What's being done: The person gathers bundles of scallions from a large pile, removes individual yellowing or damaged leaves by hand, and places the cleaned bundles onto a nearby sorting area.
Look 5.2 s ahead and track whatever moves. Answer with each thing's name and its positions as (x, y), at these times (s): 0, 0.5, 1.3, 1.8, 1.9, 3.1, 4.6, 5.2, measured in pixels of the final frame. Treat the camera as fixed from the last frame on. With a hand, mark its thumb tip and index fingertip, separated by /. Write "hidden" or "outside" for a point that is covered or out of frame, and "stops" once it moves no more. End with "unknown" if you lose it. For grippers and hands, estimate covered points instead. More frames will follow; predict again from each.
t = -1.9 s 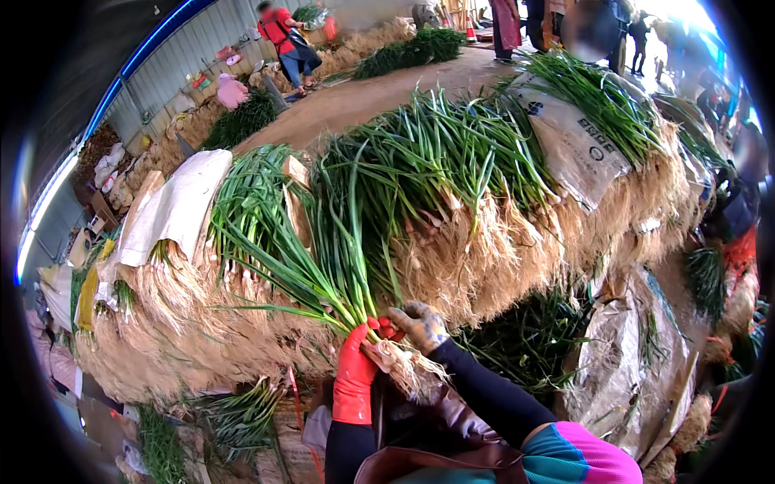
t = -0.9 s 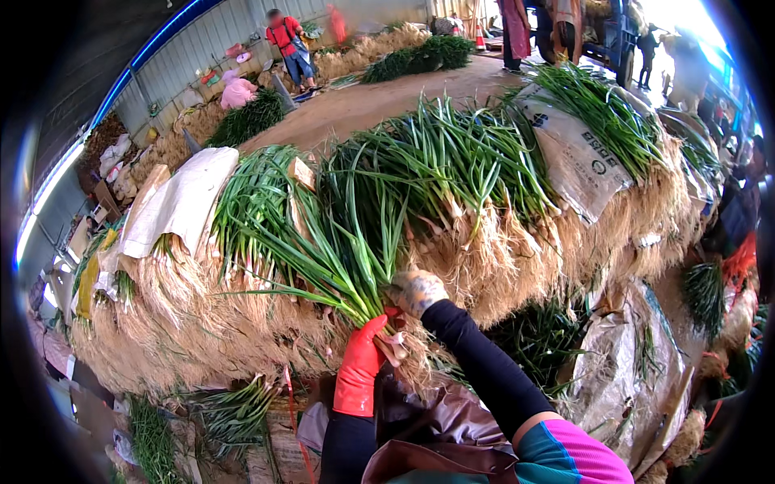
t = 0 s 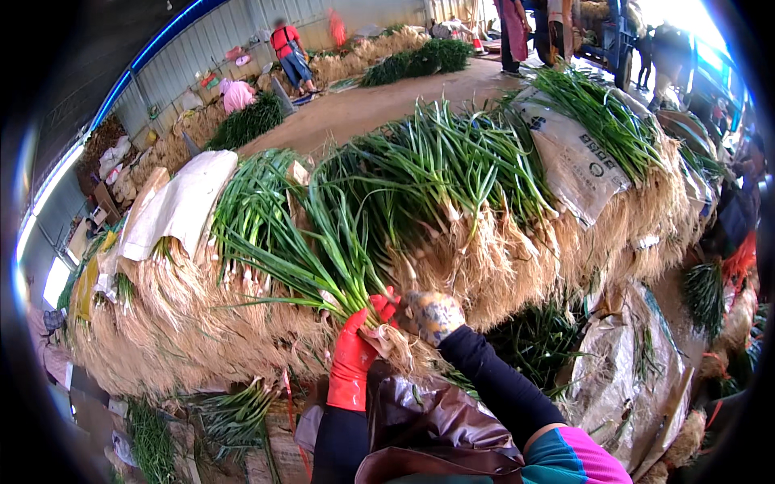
bunch of green scallions: (339, 284) (335, 283) (344, 298) (336, 310) (318, 302) (338, 286) (344, 287) (347, 298)
left hand: (362, 312)/(380, 297) (345, 311)/(366, 288) (360, 333)/(377, 327) (353, 356)/(369, 345) (334, 349)/(348, 337) (355, 317)/(368, 304) (389, 343)/(391, 339) (379, 346)/(384, 329)
right hand: (406, 314)/(410, 302) (424, 296)/(436, 296) (404, 302)/(404, 300) (386, 298)/(379, 300) (419, 321)/(415, 328) (459, 328)/(463, 317) (369, 300)/(373, 285) (479, 364)/(488, 357)

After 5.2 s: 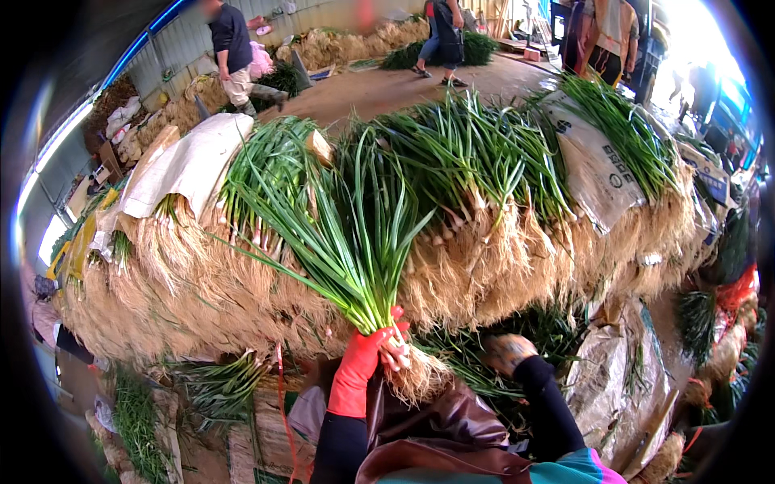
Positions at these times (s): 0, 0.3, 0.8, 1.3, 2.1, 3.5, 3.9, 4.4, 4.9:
bunch of green scallions: (361, 276) (353, 278) (362, 288) (366, 274) (363, 276) (361, 286) (355, 293) (353, 300) (366, 291)
left hand: (389, 328)/(395, 311) (384, 340)/(386, 317) (381, 336)/(396, 315) (398, 310)/(398, 280) (386, 318)/(398, 307) (388, 336)/(400, 320) (397, 370)/(398, 356) (385, 372)/(388, 354) (391, 357)/(398, 328)
right hand: (484, 357)/(493, 350) (387, 295)/(396, 289) (414, 325)/(418, 323) (471, 325)/(453, 304) (422, 299)/(423, 285) (457, 365)/(460, 352) (417, 254)/(414, 232) (407, 213)/(414, 218) (449, 161)/(453, 164)

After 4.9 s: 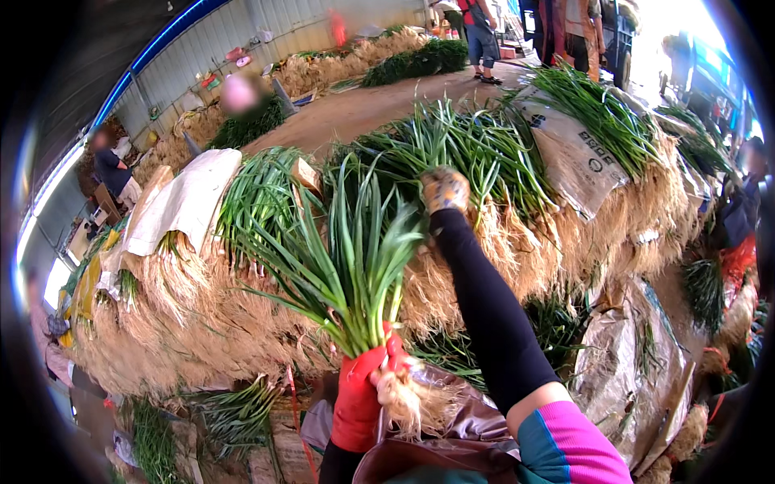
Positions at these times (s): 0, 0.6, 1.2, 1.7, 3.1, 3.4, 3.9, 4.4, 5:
bunch of green scallions: (354, 302) (359, 254) (390, 270) (383, 285) (361, 277) (321, 274) (377, 284) (373, 296) (371, 274)
left hand: (382, 361)/(388, 334) (388, 302)/(392, 269) (425, 308)/(432, 292) (418, 332)/(424, 315) (385, 318)/(394, 302) (347, 319)/(351, 281) (409, 322)/(425, 311) (396, 346)/(416, 331) (395, 323)/(402, 290)
right hand: (425, 172)/(430, 174) (467, 241)/(479, 236) (484, 228)/(501, 227) (438, 287)/(437, 282) (454, 258)/(459, 254) (458, 230)/(463, 230) (432, 299)/(433, 293) (417, 262)/(406, 264) (465, 313)/(466, 308)

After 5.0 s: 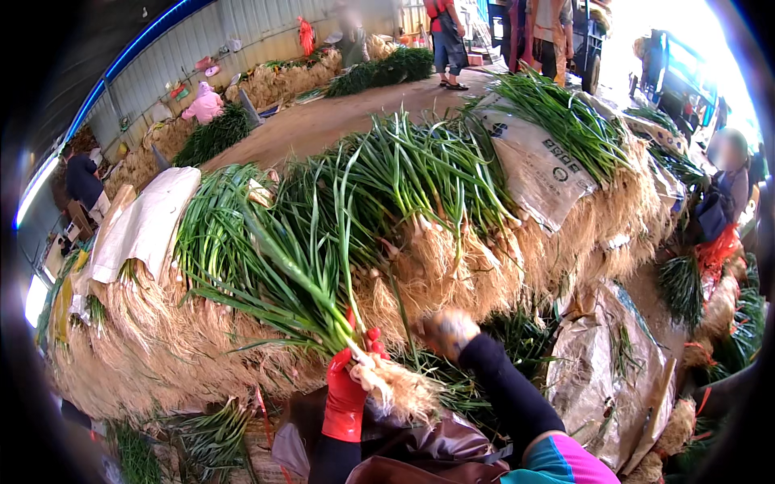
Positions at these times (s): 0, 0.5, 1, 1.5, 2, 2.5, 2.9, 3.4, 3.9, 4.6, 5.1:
bunch of green scallions: (321, 302) (330, 300) (330, 300) (322, 309) (320, 299) (332, 299) (332, 305) (330, 312) (328, 307) (324, 301) (338, 313)
left hand: (347, 352)/(354, 317) (367, 340)/(382, 312) (370, 342)/(383, 318) (347, 364)/(364, 336) (343, 353)/(359, 318) (365, 341)/(384, 312) (366, 352)/(377, 326) (356, 359)/(374, 329) (342, 365)/(363, 335) (339, 355)/(356, 307) (363, 359)/(389, 334)
right hand: (423, 336)/(424, 330) (420, 231)/(422, 230) (394, 315)/(398, 305) (360, 289)/(363, 296) (426, 325)/(426, 317) (414, 335)/(409, 326) (385, 317)/(387, 310) (378, 323)/(383, 325) (368, 298)/(359, 299) (428, 249)/(438, 243) (417, 346)/(411, 332)

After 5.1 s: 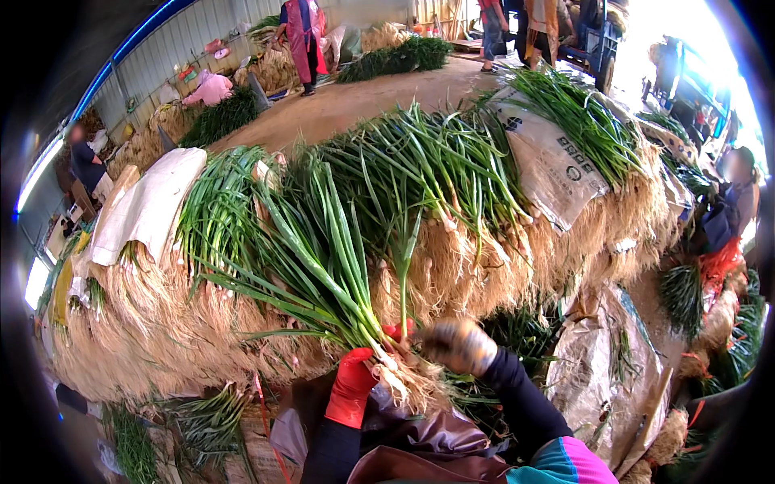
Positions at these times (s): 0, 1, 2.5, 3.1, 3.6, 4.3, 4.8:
bunch of green scallions: (344, 302) (344, 307) (352, 288) (344, 298) (343, 291) (359, 302) (356, 307)
left hand: (368, 351)/(394, 326) (380, 361)/(399, 341) (368, 343)/(392, 307) (363, 356)/(389, 324) (355, 343)/(380, 309) (380, 347)/(404, 321) (369, 356)/(399, 330)
right hand: (423, 340)/(417, 325) (392, 293)/(399, 283) (456, 228)/(458, 227) (407, 331)/(401, 319) (443, 291)/(439, 293) (412, 298)/(424, 297) (422, 314)/(423, 315)

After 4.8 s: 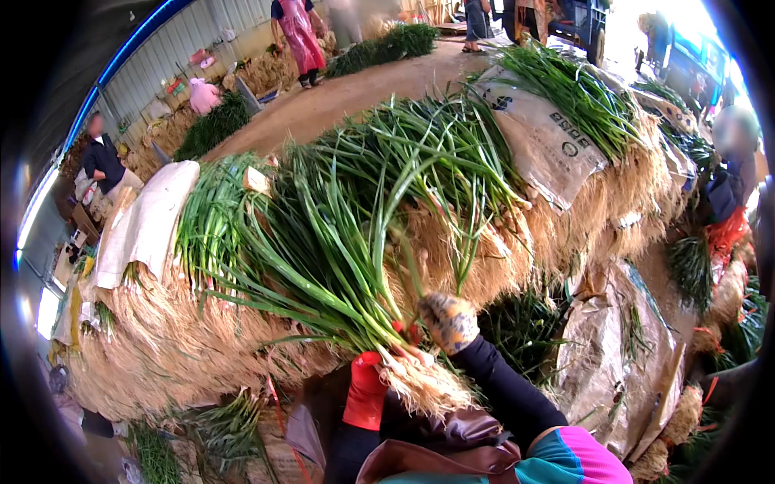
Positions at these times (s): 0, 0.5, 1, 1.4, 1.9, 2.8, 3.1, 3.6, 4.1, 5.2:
bunch of green scallions: (354, 305) (352, 305) (349, 304) (316, 325) (351, 314) (384, 275) (405, 272) (396, 282) (392, 294) (387, 306)
left hand: (370, 353)/(399, 325) (370, 347)/(398, 317) (360, 354)/(386, 316) (319, 380)/(342, 351) (374, 361)/(390, 311) (450, 329)/(454, 298) (442, 331)/(452, 315) (432, 351)/(437, 350) (423, 359)/(435, 363) (430, 387)/(426, 386)
right hand: (420, 308)/(421, 308) (484, 269)/(475, 272) (455, 304)/(456, 301) (503, 289)/(509, 292) (547, 357)/(551, 339) (478, 356)/(476, 325) (460, 369)/(468, 344) (446, 368)/(447, 353) (428, 310)/(430, 302) (366, 231)/(369, 222)

